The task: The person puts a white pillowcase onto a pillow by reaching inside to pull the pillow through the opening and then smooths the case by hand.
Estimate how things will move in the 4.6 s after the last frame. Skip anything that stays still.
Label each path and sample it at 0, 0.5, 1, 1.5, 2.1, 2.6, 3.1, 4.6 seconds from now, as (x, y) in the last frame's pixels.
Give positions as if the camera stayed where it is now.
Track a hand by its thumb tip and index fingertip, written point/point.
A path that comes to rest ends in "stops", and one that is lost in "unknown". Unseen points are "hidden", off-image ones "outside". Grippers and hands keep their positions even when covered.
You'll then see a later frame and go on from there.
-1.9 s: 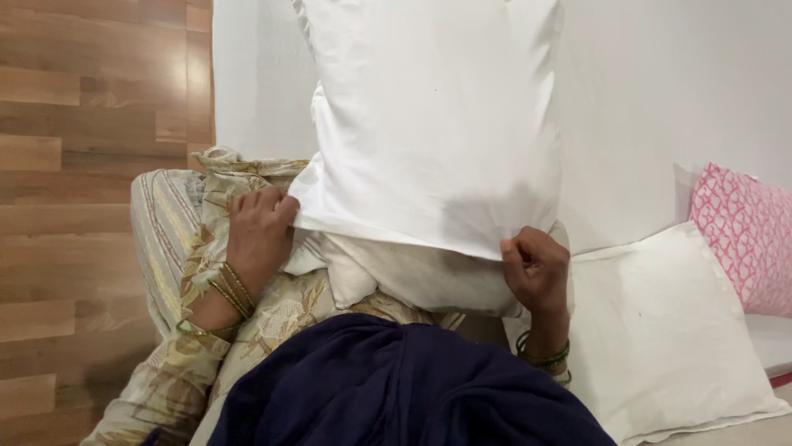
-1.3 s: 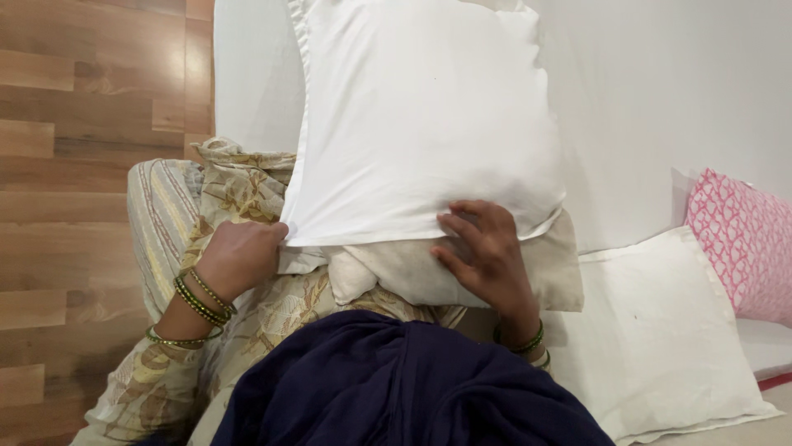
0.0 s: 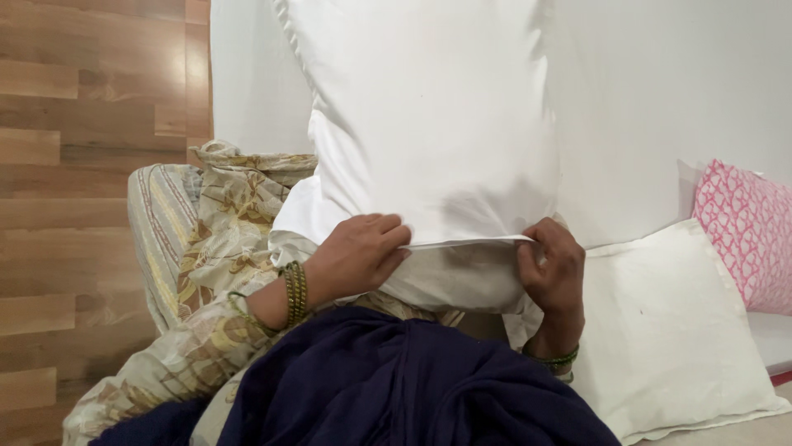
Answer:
white pillowcase: (427, 118) (426, 121) (427, 123) (433, 116) (511, 190) (510, 220) (497, 211) (430, 139)
cream pillow: (431, 149) (430, 146) (431, 151) (438, 180) (447, 156) (437, 143) (438, 162) (415, 182)
left hand: (407, 255)/(399, 246) (413, 266)/(409, 258) (445, 324)/(479, 268) (413, 264)/(437, 213) (424, 111)/(415, 59) (418, 116)/(414, 59) (441, 174)/(481, 152) (486, 292)/(519, 281)
right hand: (523, 241)/(528, 239) (528, 238)/(529, 223) (560, 250)/(559, 245) (545, 283)/(517, 259) (503, 224)/(528, 212) (590, 255)/(566, 227) (599, 259)/(605, 266) (585, 245)/(572, 240)

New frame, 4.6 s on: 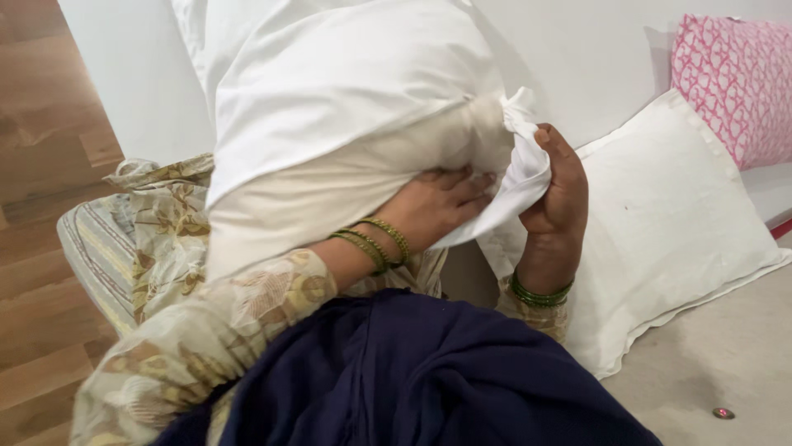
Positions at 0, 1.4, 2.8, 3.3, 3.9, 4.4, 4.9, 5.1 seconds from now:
white pillowcase: (340, 68) (307, 99) (307, 151) (320, 144) (331, 121) (306, 111) stops
cream pillow: (346, 124) (247, 136) (307, 151) (320, 139) (331, 121) (306, 111) stops
left hand: (461, 215)/(491, 192) (154, 151)/(145, 130) (190, 128)/(183, 117) (214, 167)/(226, 172) (251, 208)/(234, 174) (258, 174)/(255, 166) (263, 208)/(265, 203) (210, 176)/(207, 170)
right hand: (548, 127)/(533, 127) (297, 168)/(233, 108) (360, 160)/(355, 195) (540, 116)/(537, 118) (487, 149)/(483, 136) (453, 177)/(447, 164) (489, 171)/(478, 183) (529, 127)/(514, 131)

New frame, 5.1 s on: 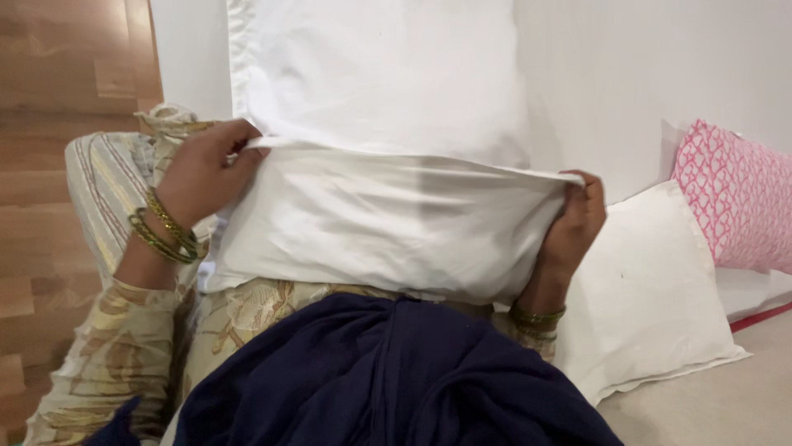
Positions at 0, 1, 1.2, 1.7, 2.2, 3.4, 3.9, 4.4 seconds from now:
white pillowcase: (381, 111) (368, 116) (370, 109) (368, 70) outside outside outside outside
cream pillow: (381, 111) (368, 116) (370, 109) (368, 70) outside outside outside outside
left hand: (265, 148)/(260, 140) (233, 164)/(245, 182) (153, 92)/(196, 111) (262, 31)/outside outside outside outside unknown
right hand: (576, 179)/(559, 178) (528, 178)/(514, 187) (557, 163)/(549, 147) (511, 48)/(519, 30) outside outside (372, 19)/outside outside

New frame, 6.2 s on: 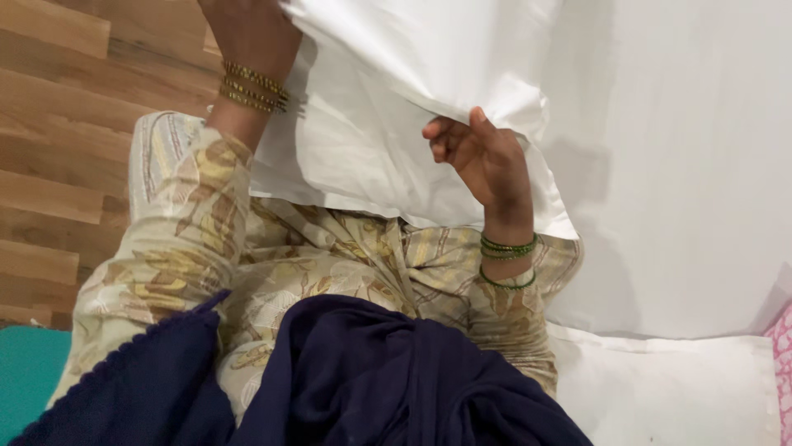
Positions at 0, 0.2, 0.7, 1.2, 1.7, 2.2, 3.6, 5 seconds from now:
white pillowcase: (427, 62) (397, 66) (398, 48) (408, 49) (403, 44) (407, 45) (427, 68) (403, 65)
cream pillow: (427, 50) (396, 54) (397, 41) (407, 42) (401, 37) (406, 38) (427, 68) (403, 65)
right hand: (484, 109)/(441, 121) (488, 114)/(448, 127) (499, 126)/(457, 136) (500, 124)/(457, 130) (479, 124)/(442, 131) (438, 133)/(407, 154) (523, 142)/(521, 131) (479, 163)/(473, 154)

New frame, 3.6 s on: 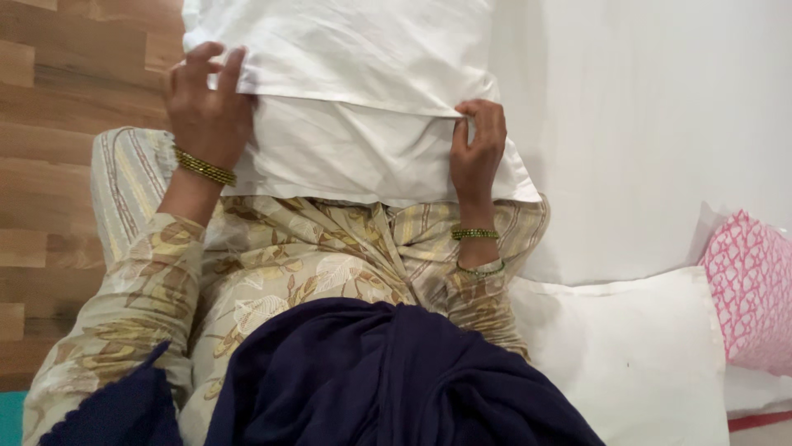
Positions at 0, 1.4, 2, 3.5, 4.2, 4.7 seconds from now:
white pillowcase: (353, 56) (326, 55) (332, 59) (336, 41) (342, 9) outside
cream pillow: (353, 56) (326, 55) (332, 59) (336, 41) (342, 9) outside
left hand: (245, 77)/(240, 63) (352, 139)/(345, 140) (260, 132)/(266, 116) (353, 107)/(344, 55) (336, 119)/(327, 69) (332, 118)/(323, 67)
right hand: (463, 119)/(459, 109) (423, 147)/(414, 139) (331, 162)/(327, 135) (386, 74)/(428, 36) (463, 71)/(484, 65) (353, 67)/(370, 17)

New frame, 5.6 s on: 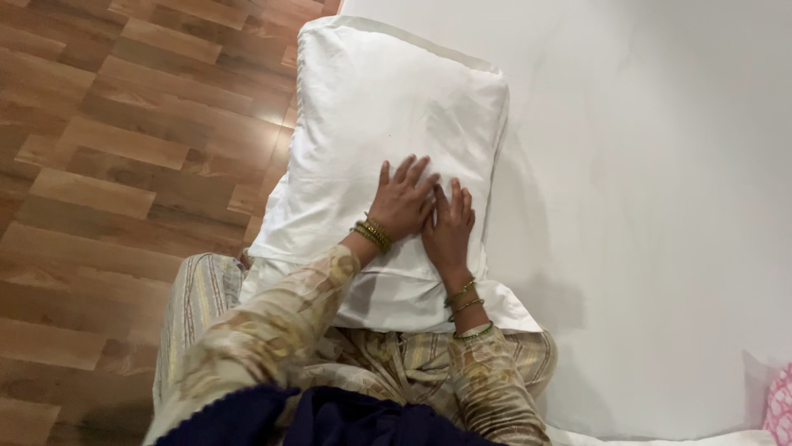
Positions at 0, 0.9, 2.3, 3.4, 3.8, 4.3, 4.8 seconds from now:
left hand: (429, 199)/(428, 173) (293, 194)/(277, 184) (383, 238)/(380, 205) (326, 201)/(289, 175) (296, 199)/(272, 190) (389, 182)/(370, 146) (340, 167)/(307, 141)
right hand: (432, 205)/(442, 182) (483, 196)/(484, 195) (479, 209)/(480, 213) (465, 200)/(485, 192) (482, 203)/(494, 198) (437, 196)/(458, 178) (456, 191)/(474, 185)

